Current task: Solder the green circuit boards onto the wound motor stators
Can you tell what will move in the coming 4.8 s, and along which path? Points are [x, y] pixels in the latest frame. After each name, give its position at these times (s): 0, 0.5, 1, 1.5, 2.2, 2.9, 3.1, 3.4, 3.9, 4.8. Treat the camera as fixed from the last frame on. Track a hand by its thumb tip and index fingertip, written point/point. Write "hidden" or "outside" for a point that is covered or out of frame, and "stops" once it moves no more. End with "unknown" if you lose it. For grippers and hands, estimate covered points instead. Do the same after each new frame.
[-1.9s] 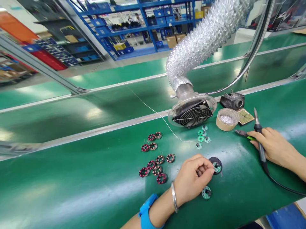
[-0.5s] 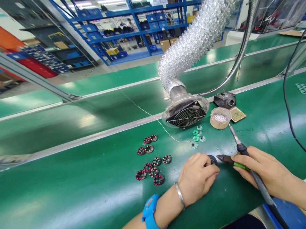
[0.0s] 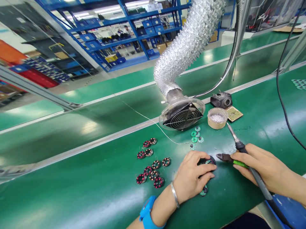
soldering iron: [251, 165] [246, 170] [243, 170] [250, 167] [247, 173] [239, 157] [224, 162] [221, 162] [223, 166] [232, 164]
green-handled cutters: [236, 162] [232, 168] [230, 167] [235, 164] [234, 170] [245, 134] stops
left hand: [212, 173]/[216, 168] [213, 169]/[215, 168] [213, 168]/[214, 169] [216, 172]/[219, 171] [214, 168]/[216, 167] [209, 175]/[206, 162] [216, 173]/[209, 163] [208, 170]/[206, 163] [204, 168]/[205, 170] [200, 168]/[203, 170]
right hand: [239, 164]/[231, 159] [236, 167]/[228, 165] [236, 167]/[230, 171] [240, 164]/[231, 161] [238, 170]/[229, 167] [229, 152]/[224, 152] [217, 163]/[209, 165] [214, 164]/[206, 166] [215, 166]/[206, 169] [224, 167]/[208, 159]

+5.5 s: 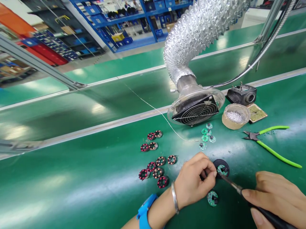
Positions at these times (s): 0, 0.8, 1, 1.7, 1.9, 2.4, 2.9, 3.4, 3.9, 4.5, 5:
soldering iron: [267, 212] [269, 213] [273, 195] [240, 173] [238, 175] [243, 186] [244, 178] [241, 176] [243, 179] [272, 184] [272, 190]
left hand: [213, 174]/[215, 177] [213, 174]/[216, 177] [212, 174]/[215, 177] [220, 180]/[223, 182] [217, 180]/[220, 185] [216, 182]/[212, 180] [223, 178]/[221, 172] [216, 176]/[217, 177] [214, 174]/[216, 178] stops
right hand: [252, 203]/[241, 199] [260, 200]/[246, 199] [262, 190]/[247, 180] [229, 169]/[216, 166] [227, 171]/[214, 168] [232, 177]/[218, 179] [232, 174]/[220, 172] [228, 175]/[216, 169] [231, 176]/[219, 172] [258, 187]/[242, 172] [261, 191]/[246, 188]

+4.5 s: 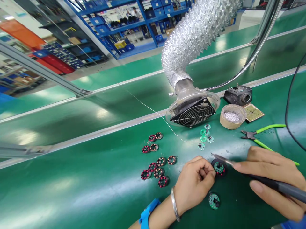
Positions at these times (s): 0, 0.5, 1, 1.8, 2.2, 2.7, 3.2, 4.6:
soldering iron: [263, 180] [263, 185] [265, 184] [243, 168] [237, 171] [239, 182] [266, 185] [265, 182]
left hand: [212, 174]/[213, 178] [212, 173]/[213, 178] [211, 173]/[213, 178] [220, 177]/[221, 170] [216, 177]/[216, 178] [212, 175]/[212, 177] stops
right hand: [252, 183]/[235, 169] [254, 187]/[239, 184] [256, 190]/[242, 186] [228, 164]/[221, 163] [225, 170]/[216, 168] [228, 174]/[215, 175] [253, 187]/[235, 173] [254, 184]/[239, 176]

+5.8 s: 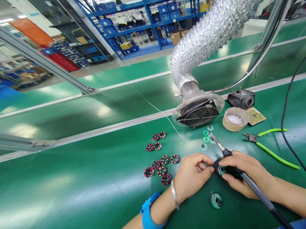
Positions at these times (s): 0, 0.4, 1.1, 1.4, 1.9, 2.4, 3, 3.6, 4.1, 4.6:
soldering iron: [240, 171] [240, 171] [241, 168] [241, 169] [241, 158] [241, 149] [242, 149] [243, 151] [245, 153] [248, 156]
stator with green circuit board: [221, 170] [221, 171] [221, 187] [216, 202] [150, 139] [146, 99] [134, 104] stops
stator with green circuit board: [217, 200] [217, 200] [217, 200] [217, 200] [146, 144] [142, 99] [129, 108] stops
wound motor stator: hidden hidden hidden hidden hidden hidden hidden hidden [183, 170] [227, 170]
bunch of green circuit boards: [207, 137] [207, 137] [207, 137] [207, 137] [207, 137] [207, 137] [215, 145] [201, 165] [201, 165] hidden
bunch of wound stators: [156, 142] [156, 142] [156, 142] [156, 142] [156, 142] [156, 142] [156, 142] [175, 156] [174, 159] [174, 159]
left hand: [213, 170]/[215, 167] [221, 180]/[225, 174] [212, 193]/[210, 189] [219, 222]/[216, 184] [165, 143]/[158, 140] [153, 102]/[151, 107] [220, 164]/[217, 143] [173, 147]/[178, 141] [182, 175]/[184, 167] [219, 174]/[229, 166]
right hand: [227, 173]/[220, 167] [228, 173]/[219, 167] [234, 168]/[223, 166] [233, 168]/[222, 165] unknown

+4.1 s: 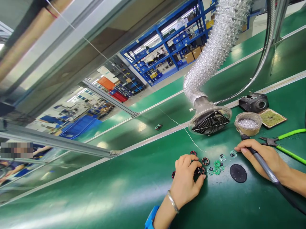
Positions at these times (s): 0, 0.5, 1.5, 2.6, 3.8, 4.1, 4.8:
soldering iron: [258, 156] [261, 158] [291, 153] [270, 167] [268, 167] [261, 160] [254, 173]
green-handled cutters: [284, 143] [284, 143] [279, 139] [283, 139] stops
wound motor stator: [201, 170] [240, 172] [238, 171] [236, 171] stops
round green circuit board: hidden hidden [222, 155] [222, 156] [240, 161] [239, 159] [236, 170]
left hand: [202, 176]/[203, 169] [235, 177]/[244, 169] [236, 175]/[241, 178] [223, 161]/[223, 154] [234, 178]/[232, 162] [236, 187]/[248, 193] [229, 174]/[235, 177]
right hand: [242, 149]/[238, 148] [246, 151]/[242, 152] [265, 153]/[266, 146] [257, 167]/[249, 160] [248, 166]/[242, 163] [246, 163]/[239, 155] [242, 176]/[234, 171]

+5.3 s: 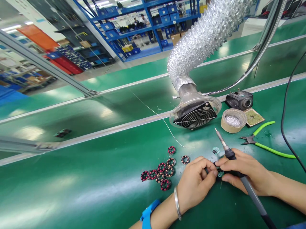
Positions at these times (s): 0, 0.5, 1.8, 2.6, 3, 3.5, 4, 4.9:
soldering iron: [241, 174] hidden [263, 200] [262, 199] [263, 200] [269, 187] [239, 175] [249, 177]
left hand: [215, 172]/[216, 175] [210, 173]/[215, 177] [211, 175]/[216, 175] [212, 176]/[216, 176] [212, 176]/[216, 176] [211, 176]/[216, 176] [214, 178]/[217, 179] [214, 176]/[213, 181]

